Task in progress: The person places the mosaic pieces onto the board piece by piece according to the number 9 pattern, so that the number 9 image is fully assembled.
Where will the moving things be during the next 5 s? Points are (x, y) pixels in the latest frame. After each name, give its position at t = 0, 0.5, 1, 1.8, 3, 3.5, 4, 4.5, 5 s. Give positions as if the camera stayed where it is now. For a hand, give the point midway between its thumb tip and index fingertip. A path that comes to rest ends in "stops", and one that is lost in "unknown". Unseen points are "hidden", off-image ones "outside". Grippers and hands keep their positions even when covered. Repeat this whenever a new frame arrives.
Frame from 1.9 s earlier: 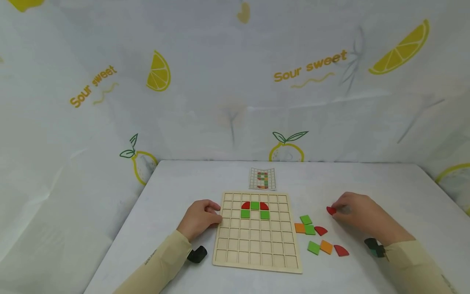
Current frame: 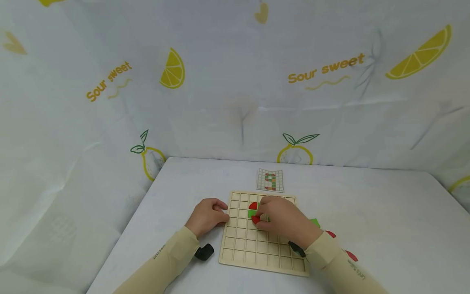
orange square tile: (336, 251) (336, 251) (336, 251) (336, 251) (336, 251) (336, 251) (336, 248) (312, 225) (309, 222)
right hand: (263, 225) (262, 226) (259, 227) (259, 228) (333, 239) (344, 261) (345, 255) (320, 235) (317, 230)

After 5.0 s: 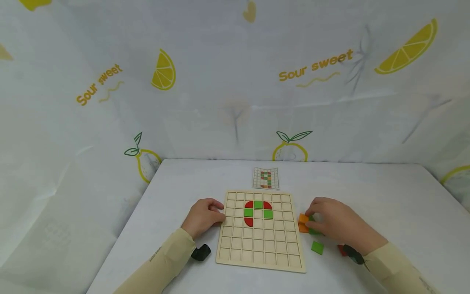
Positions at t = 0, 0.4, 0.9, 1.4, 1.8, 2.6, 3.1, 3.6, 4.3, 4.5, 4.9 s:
orange square tile: (303, 219) (302, 212) (305, 209) stops
green square tile: (309, 219) (309, 219) (309, 219) (309, 219) (309, 219) (308, 220) (308, 217) (287, 214) (261, 218) (259, 220) (257, 221)
right hand: (312, 226) (310, 218) (314, 214) (316, 219) (319, 222) (316, 223) (316, 222) (294, 218) (270, 224) stops

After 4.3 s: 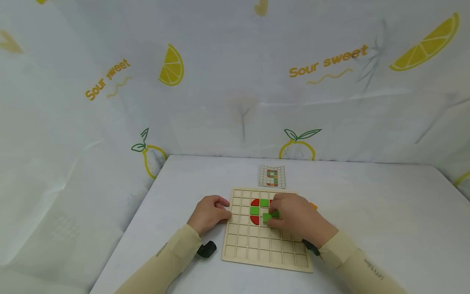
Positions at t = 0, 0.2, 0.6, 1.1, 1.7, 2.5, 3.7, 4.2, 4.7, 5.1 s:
orange square tile: (314, 207) (314, 207) (314, 207) (314, 207) (314, 207) (312, 206) (293, 213) (279, 218) (276, 220) (275, 221)
right hand: (276, 223) (275, 224) (273, 225) (273, 225) (311, 209) (320, 212) (299, 219) (287, 225) stops

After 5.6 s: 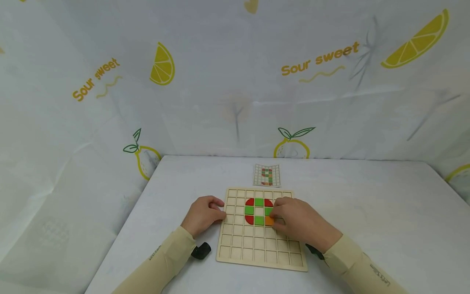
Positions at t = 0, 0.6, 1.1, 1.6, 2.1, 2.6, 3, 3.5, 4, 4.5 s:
green square tile: (315, 231) (315, 231) (315, 231) (315, 231) (315, 230) (317, 226) (304, 222) (279, 221) (271, 227) (269, 230)
right hand: (279, 225) (279, 225) (284, 221) (322, 231) (322, 236) (325, 233) (311, 230) (287, 227) (279, 233) (277, 235)

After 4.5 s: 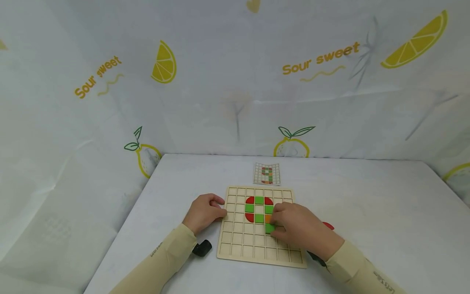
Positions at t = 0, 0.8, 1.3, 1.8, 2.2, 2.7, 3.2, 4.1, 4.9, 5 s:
green square tile: (318, 243) (318, 243) (318, 243) (318, 243) (318, 241) (295, 231) (273, 235) (271, 240) stops
right hand: (277, 233) (286, 232) (326, 246) (327, 251) (327, 248) (304, 238) (282, 240) (280, 245) stops

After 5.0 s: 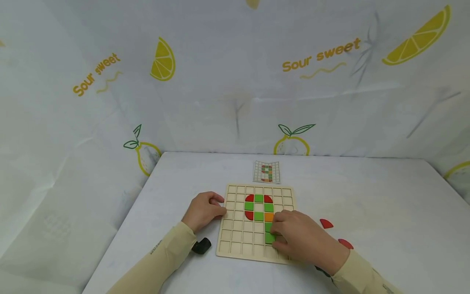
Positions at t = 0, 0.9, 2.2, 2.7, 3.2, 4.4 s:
red quarter-circle tile: (346, 243) hidden (357, 252) (358, 255) (357, 253) (281, 240)
right hand: (278, 244) (322, 232) (364, 259) (368, 262) (363, 260) (287, 247)

